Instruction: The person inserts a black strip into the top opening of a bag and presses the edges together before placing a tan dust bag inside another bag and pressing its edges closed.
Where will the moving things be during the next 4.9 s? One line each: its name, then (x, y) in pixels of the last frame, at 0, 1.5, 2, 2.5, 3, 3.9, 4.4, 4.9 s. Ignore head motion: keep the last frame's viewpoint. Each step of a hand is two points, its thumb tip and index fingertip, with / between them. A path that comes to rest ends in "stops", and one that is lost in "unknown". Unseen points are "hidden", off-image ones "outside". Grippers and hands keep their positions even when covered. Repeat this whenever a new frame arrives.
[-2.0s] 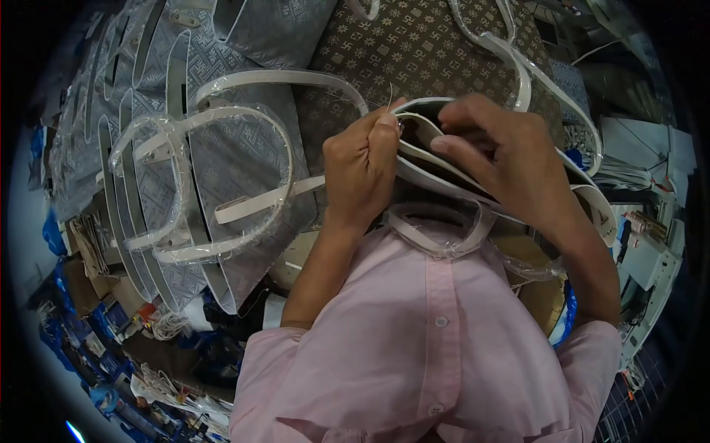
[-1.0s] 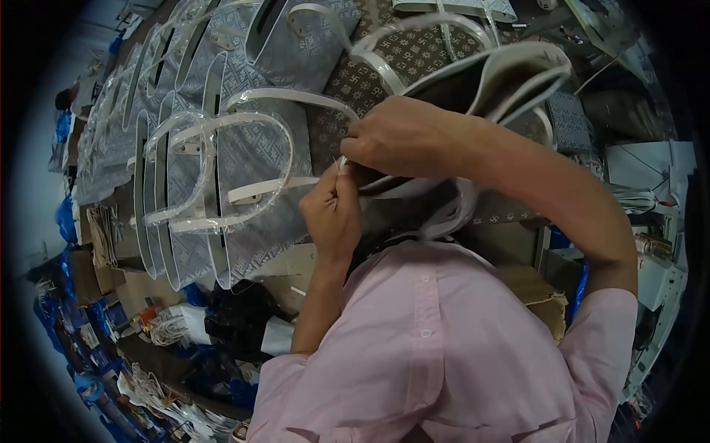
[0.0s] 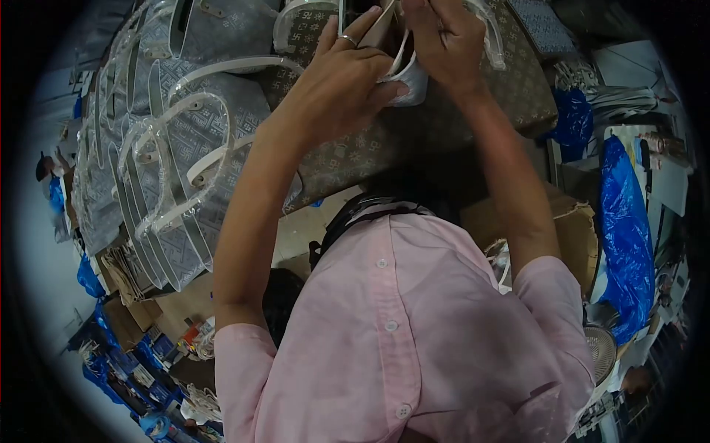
silver patterned tote bag with white handles: (397, 44) (396, 8) outside (440, 26) (434, 35) (406, 64) (392, 61) (384, 51)
tan bag lining with cream trim: (383, 28) outside outside outside outside (400, 46) (389, 51) (378, 47)
left hand: (402, 90)/(381, 79) (420, 146)/(413, 112) (420, 136)/(405, 125) (479, 65)/(462, 23) outside (347, 61)/(315, 16) (347, 77)/(310, 29) (341, 71)/(303, 24)
right hand: outside (464, 99)/(454, 70) (447, 70)/(437, 59) (574, 107)/(559, 111) (464, 22)/outside (347, 45)/(369, 34) (338, 59)/(357, 46) (345, 69)/(330, 23)

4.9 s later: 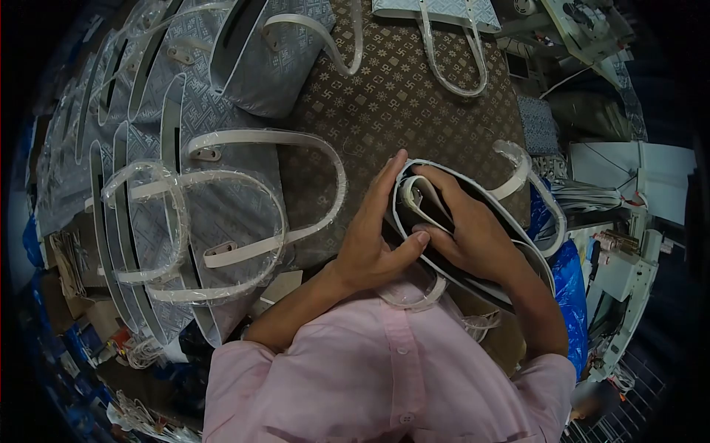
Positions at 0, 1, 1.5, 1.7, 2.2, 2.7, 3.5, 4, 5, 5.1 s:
silver patterned tote bag with white handles: (466, 238) (461, 243) (446, 232) (425, 216) (387, 186) (452, 243) (459, 266) (460, 274) (433, 217) (438, 217)
tan bag lining with cream trim: (460, 227) (461, 238) (452, 232) (443, 226) (422, 210) (452, 243) (480, 250) (488, 257) (443, 200) (443, 206)
left hand: (423, 234)/(398, 157) (418, 242)/(394, 164) (402, 231)/(391, 172) (397, 228)/(380, 183) (394, 223)/(378, 179) (386, 208)/(385, 196) (381, 185)/(388, 173) (396, 193)/(397, 179) (385, 290)/(391, 276) (397, 284)/(401, 270)
right hand: (422, 228)/(425, 171) (419, 218)/(423, 201) (418, 216)/(417, 201) (410, 216)/(408, 199) (407, 207)/(403, 187) (403, 229)/(403, 205) (426, 200)/(434, 197) (430, 211)/(439, 201) (458, 240)/(465, 222) (453, 238)/(457, 227)

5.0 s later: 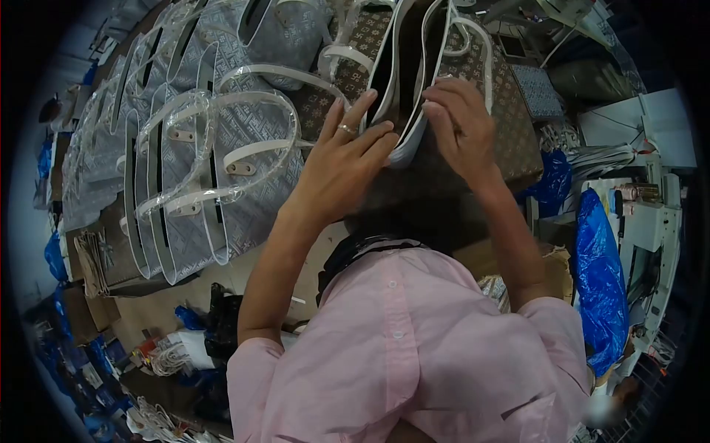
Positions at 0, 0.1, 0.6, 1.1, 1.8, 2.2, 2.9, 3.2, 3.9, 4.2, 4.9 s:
silver patterned tote bag with white handles: (408, 72) (415, 77) (425, 96) (427, 69) (413, 104) (442, 122) (444, 107) (454, 103) (474, 115) (476, 120) (456, 121)
tan bag lining with cream trim: (410, 55) (415, 66) (421, 85) (427, 69) (420, 100) (436, 104) (440, 90) (450, 83) (473, 86) (475, 87) (457, 91)
left hand: (387, 161)/(389, 137) (399, 158)/(399, 138) (420, 166)/(403, 155) (430, 207)/(420, 183) (389, 210)/(376, 199) (355, 152)/(343, 137) (342, 118)/(322, 127) (357, 96)/(338, 108) (492, 105)/(478, 96) (496, 112)/(470, 112) (435, 120)/(457, 89)
right hand: (437, 89)/(440, 80) (433, 92)/(437, 89) (453, 52)/(450, 50) (466, 28)/(470, 23) (469, 37)/(472, 40) (518, 96)/(512, 88) (516, 83)/(514, 81) (527, 83)/(518, 62) (526, 104)/(522, 92) (529, 109)/(525, 99) (511, 108)/(506, 98)

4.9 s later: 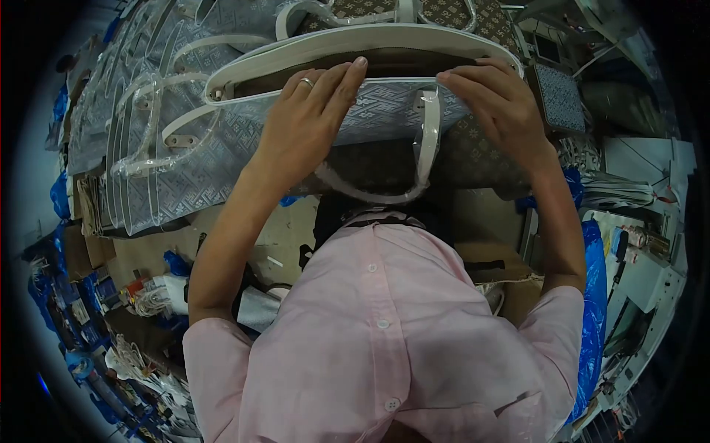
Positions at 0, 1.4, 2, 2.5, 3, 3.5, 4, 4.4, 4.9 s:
silver patterned tote bag with white handles: (366, 102) (341, 113) (325, 102) (358, 92) (397, 73) (346, 56) (361, 47) (360, 46) (365, 59)
tan bag lining with cream trim: (372, 64) (331, 74) (319, 79) (349, 64) (408, 26) (337, 55) (359, 5) (351, 9) (356, 18)
left hand: (344, 101)/(366, 61) (333, 113)/(342, 94) (236, 129)/(239, 110) (388, 96)/(395, 76) (421, 75)/(430, 59) (311, 56)/(304, 4) (328, 2)/outside (422, 14)/outside (442, 27)/(459, 18)
right hand: (463, 91)/(446, 74) (393, 105)/(362, 92) (415, 96)/(389, 81) (462, 92)/(452, 73) (492, 126)/(504, 124) (296, 217)/(289, 188) (479, 70)/(484, 30) (475, 24)/outside (483, 31)/(478, 13)

